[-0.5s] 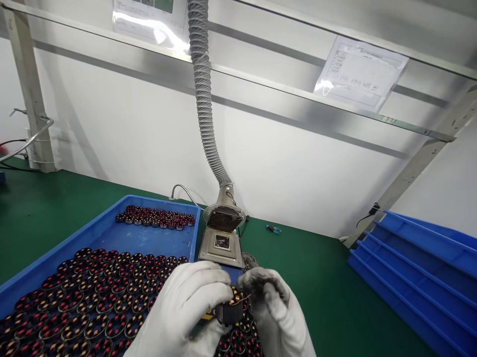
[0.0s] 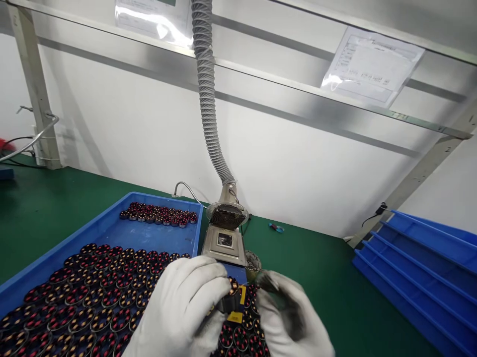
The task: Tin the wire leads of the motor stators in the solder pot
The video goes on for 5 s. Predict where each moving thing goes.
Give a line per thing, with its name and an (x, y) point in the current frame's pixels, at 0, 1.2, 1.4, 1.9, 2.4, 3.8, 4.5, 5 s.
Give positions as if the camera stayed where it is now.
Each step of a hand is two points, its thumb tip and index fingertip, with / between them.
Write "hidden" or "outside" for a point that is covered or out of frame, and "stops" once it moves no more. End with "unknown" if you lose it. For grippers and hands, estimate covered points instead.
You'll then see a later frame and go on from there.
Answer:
motor stator with gold windings: (230, 297) (221, 292) (229, 294) (219, 295) (212, 294) (218, 298) (212, 304) (219, 302)
left hand: (215, 294)/(231, 287) (199, 271)/(211, 268) (218, 323)/(231, 271) (210, 279)/(216, 266) (211, 292)/(221, 282) (197, 277)/(202, 276) (220, 275)/(228, 277) (210, 281)/(210, 272)
right hand: (251, 289)/(256, 270) (231, 288)/(223, 273) (242, 287)/(224, 277) (225, 291)/(216, 276) (220, 287)/(217, 271) (235, 296)/(224, 278) (212, 306)/(209, 311) (211, 307)/(229, 311)

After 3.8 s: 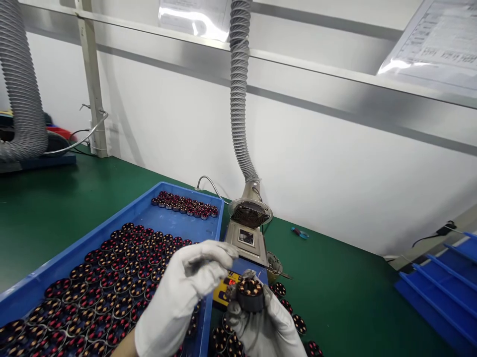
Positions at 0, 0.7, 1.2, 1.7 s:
left hand: (229, 268)/(234, 268) (253, 270)/(260, 274) (241, 274)/(241, 265) (246, 273)/(243, 258)
right hand: (270, 294)/(255, 274) (239, 298)/(240, 303) (239, 299)/(261, 308) (233, 300)/(251, 309)

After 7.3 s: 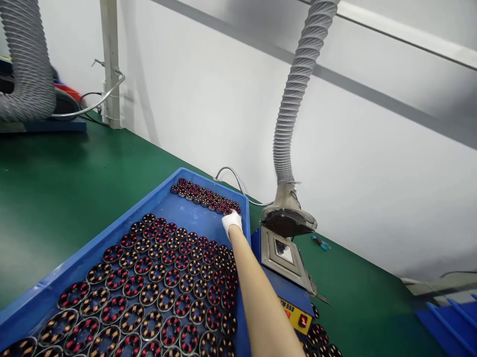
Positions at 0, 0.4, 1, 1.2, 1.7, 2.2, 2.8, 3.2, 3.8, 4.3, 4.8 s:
right hand: (218, 208)/(222, 204) outside/(337, 348) outside outside unknown

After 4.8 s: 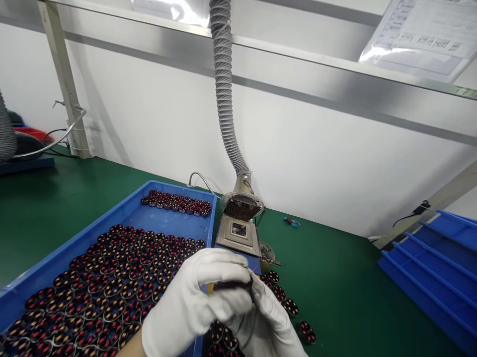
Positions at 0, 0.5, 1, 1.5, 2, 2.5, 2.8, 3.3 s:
motor stator with red windings: (237, 290) (238, 289) (239, 282) (246, 288) (236, 291) (245, 292) (247, 295) (248, 285)
left hand: (241, 294)/(254, 282) (229, 279)/(239, 277) (216, 263)/(227, 265) (249, 318)/(256, 276) (227, 265)/(230, 269) (235, 286)/(239, 291) (223, 277)/(230, 265) (232, 284)/(239, 252)
right hand: (249, 286)/(247, 270) (241, 285)/(236, 264) (252, 282)/(242, 264) (263, 281)/(251, 271) (253, 287)/(235, 271) (258, 294)/(238, 263) (262, 291)/(241, 272) (237, 293)/(254, 282)

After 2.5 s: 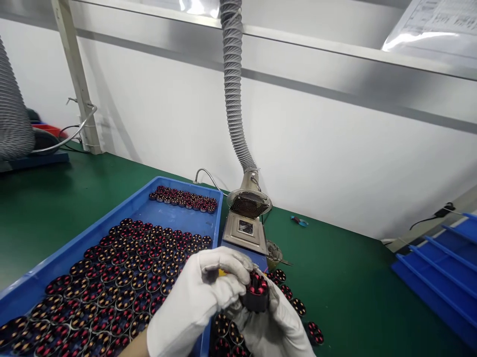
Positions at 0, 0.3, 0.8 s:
left hand: (246, 285)/(250, 290) (233, 275)/(240, 263) (242, 282)/(249, 250)
right hand: (270, 294)/(247, 261) (274, 291)/(251, 270) (247, 291)/(264, 282)

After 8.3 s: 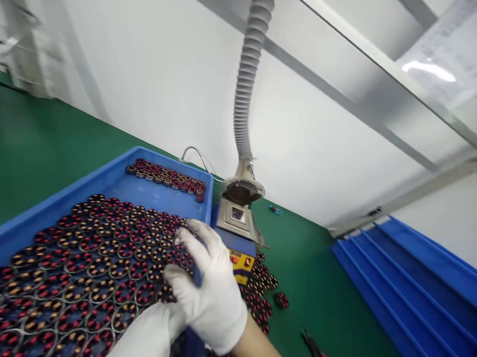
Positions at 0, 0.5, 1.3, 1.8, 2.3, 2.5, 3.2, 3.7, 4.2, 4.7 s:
motor stator with red windings: (281, 299) (289, 309) (269, 270) (278, 296) (275, 287) (268, 273) (255, 260) (259, 268) (257, 269) (254, 263)
right hand: (165, 267)/(175, 230) (286, 305)/(281, 295) (301, 274)/(276, 247) (347, 296)/(316, 296) (337, 281)/(344, 280) (315, 279)/(294, 251) (278, 268)/(262, 247) (292, 276)/(269, 255) (268, 266)/(253, 248) (269, 269)/(259, 248)

